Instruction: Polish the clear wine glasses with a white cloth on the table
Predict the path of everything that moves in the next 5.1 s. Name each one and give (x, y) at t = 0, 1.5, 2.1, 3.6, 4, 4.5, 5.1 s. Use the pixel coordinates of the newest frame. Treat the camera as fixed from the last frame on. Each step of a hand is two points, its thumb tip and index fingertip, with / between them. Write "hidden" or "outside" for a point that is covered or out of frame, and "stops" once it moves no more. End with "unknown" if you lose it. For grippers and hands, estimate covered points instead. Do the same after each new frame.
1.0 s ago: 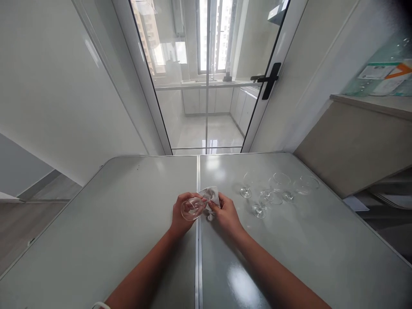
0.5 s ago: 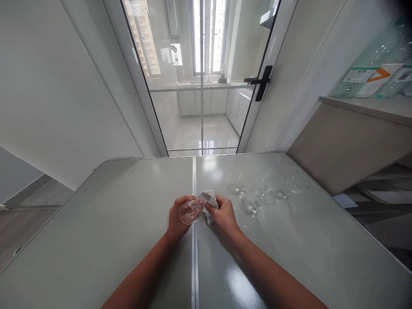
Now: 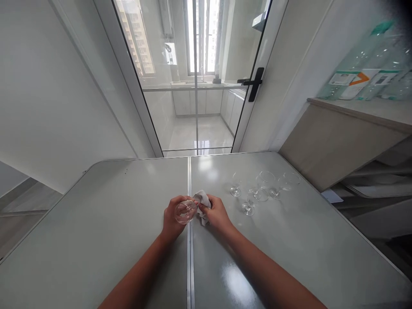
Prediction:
white cloth: (203, 206) hidden (291, 232) (197, 231) stops
clear wine glass: (187, 210) (212, 210) (276, 210) (274, 205) stops
left hand: (195, 212)/(185, 200) (173, 197)/(174, 211) (189, 206)/(176, 216) (193, 231)/(177, 230) (196, 234)/(179, 231) (195, 229)/(179, 229) (187, 210)/(175, 219)
right hand: (198, 205)/(198, 206) (205, 218)/(202, 224) (277, 206)/(275, 212) (189, 207)/(193, 216) (191, 212)/(194, 220) (191, 210)/(194, 219) (189, 212)/(192, 222)

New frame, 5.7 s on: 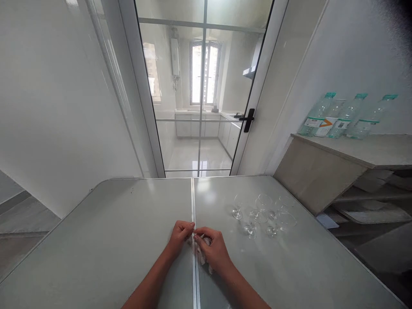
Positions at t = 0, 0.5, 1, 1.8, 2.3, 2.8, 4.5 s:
white cloth: (202, 253) (267, 274) hidden hidden (280, 257) (276, 234) hidden
clear wine glass: (276, 228) (276, 228) (276, 228) (276, 228) (281, 223) (272, 221) (172, 219)
clear wine glass: (236, 209) (236, 209) (236, 209) (236, 209) (238, 209) (220, 214) (155, 211)
clear wine glass: (250, 226) (250, 226) (225, 220) (181, 205) stops
left hand: (194, 223)/(184, 237) (196, 223)/(185, 236) (208, 261)/(190, 253) (212, 242)/(197, 247) (243, 219)/(236, 208) (226, 216)/(227, 217) (190, 232)/(188, 229)
right hand: (197, 235)/(193, 239) (253, 239)/(261, 237) (223, 222)/(221, 226) (218, 219)/(218, 220) (270, 225)/(275, 227) (270, 227)/(271, 229) (247, 210)/(245, 213)

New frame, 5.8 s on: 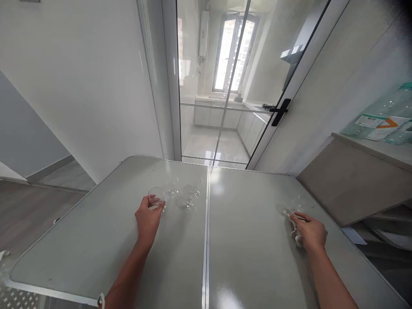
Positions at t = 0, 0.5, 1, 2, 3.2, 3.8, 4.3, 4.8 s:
white cloth: hidden hidden hidden hidden (201, 206) (225, 223) (225, 230) (243, 222)
clear wine glass: (187, 201) (187, 201) (187, 201) (188, 198) (177, 200) stops
clear wine glass: (156, 199) (161, 197) (163, 201) (161, 202) (148, 201) stops
clear wine glass: (293, 209) (247, 214) (194, 221) (173, 223) stops
left hand: (164, 201)/(157, 197) (167, 201)/(161, 194) (159, 220)/(156, 213) (165, 212)/(157, 202) (151, 209)/(148, 204) (209, 242)/(203, 226) (222, 210)/(222, 216) (214, 224)/(212, 223)

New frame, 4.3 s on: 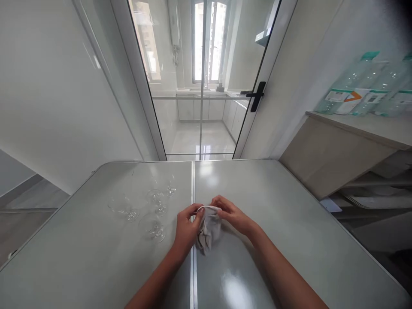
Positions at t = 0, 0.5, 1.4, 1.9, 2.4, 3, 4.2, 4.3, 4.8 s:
white cloth: (207, 228) (228, 215) (229, 195) (222, 200) (216, 214) (219, 212) (223, 214) stops
clear wine glass: (155, 230) (155, 230) (174, 228) (209, 208) (212, 218) (214, 215) (217, 218) stops
left hand: (202, 208)/(204, 214) (196, 224)/(194, 223) (180, 228)/(174, 221) (207, 217)/(204, 204) (214, 228)/(214, 220) (210, 223)/(211, 212) (215, 222)/(210, 235) (215, 223)/(211, 231) (216, 224)/(215, 235)
right hand: (216, 214)/(216, 211) (229, 191)/(230, 204) (234, 190)/(234, 190) (221, 206)/(221, 199) (224, 208)/(215, 196) (225, 199)/(216, 195) (229, 202)/(225, 206) (228, 201)/(221, 204) (230, 197)/(223, 193)

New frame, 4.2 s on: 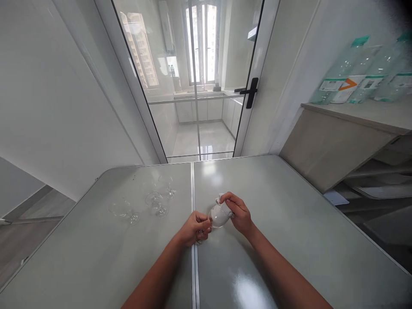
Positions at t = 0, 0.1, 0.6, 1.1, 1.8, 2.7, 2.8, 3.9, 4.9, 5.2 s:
white cloth: (221, 213) (220, 212) (222, 211) (231, 198) (214, 197) (211, 200) (207, 201) (204, 203) (204, 222) (204, 221)
clear wine glass: (216, 217) (216, 217) (218, 218) (217, 215) (203, 203) (202, 204) (201, 204) (200, 206) (197, 211) (194, 208)
left hand: (213, 222)/(210, 235) (214, 223)/(211, 231) (215, 223)/(215, 234) (216, 223)/(213, 212) (203, 208)/(207, 211) (203, 209)/(206, 209) (202, 210)/(206, 219) (203, 212)/(206, 223) (208, 214)/(196, 198) (201, 212)/(193, 196)
right hand: (227, 200)/(222, 205) (225, 200)/(219, 203) (227, 195)/(220, 192) (240, 185)/(236, 181) (217, 203)/(210, 193) (217, 201)/(207, 202) (209, 212)/(201, 202) (209, 204)/(202, 206) (202, 228)/(200, 224) (200, 220)/(198, 220)

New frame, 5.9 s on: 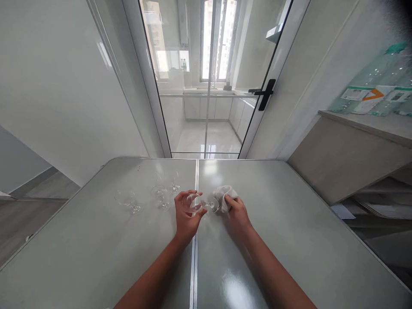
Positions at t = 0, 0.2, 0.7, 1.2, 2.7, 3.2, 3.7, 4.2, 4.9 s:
white cloth: (224, 197) (216, 205) (218, 205) (225, 200) (240, 181) (238, 182) (193, 194) (176, 203) (226, 205)
clear wine glass: (163, 199) (163, 199) (163, 199) (163, 199) (163, 199) (163, 199) (163, 199) (164, 206) (210, 213)
clear wine glass: (198, 204) (202, 212) (208, 218) (208, 214) (237, 172) (234, 174) (231, 174) stops
left hand: (207, 209)/(190, 195) (211, 219)/(197, 205) (211, 221)/(207, 214) (212, 218)/(203, 206) (214, 217)/(199, 223) (214, 216)/(200, 222) (207, 202)/(209, 208) (204, 202)/(205, 202) (209, 219)/(214, 220)
right hand: (226, 193)/(221, 193) (215, 199)/(209, 200) (214, 203)/(212, 204) (219, 200)/(222, 201) (233, 175)/(233, 177) (231, 176)/(233, 176) (187, 191)/(185, 187) (169, 204)/(172, 203) (219, 205)/(217, 205)

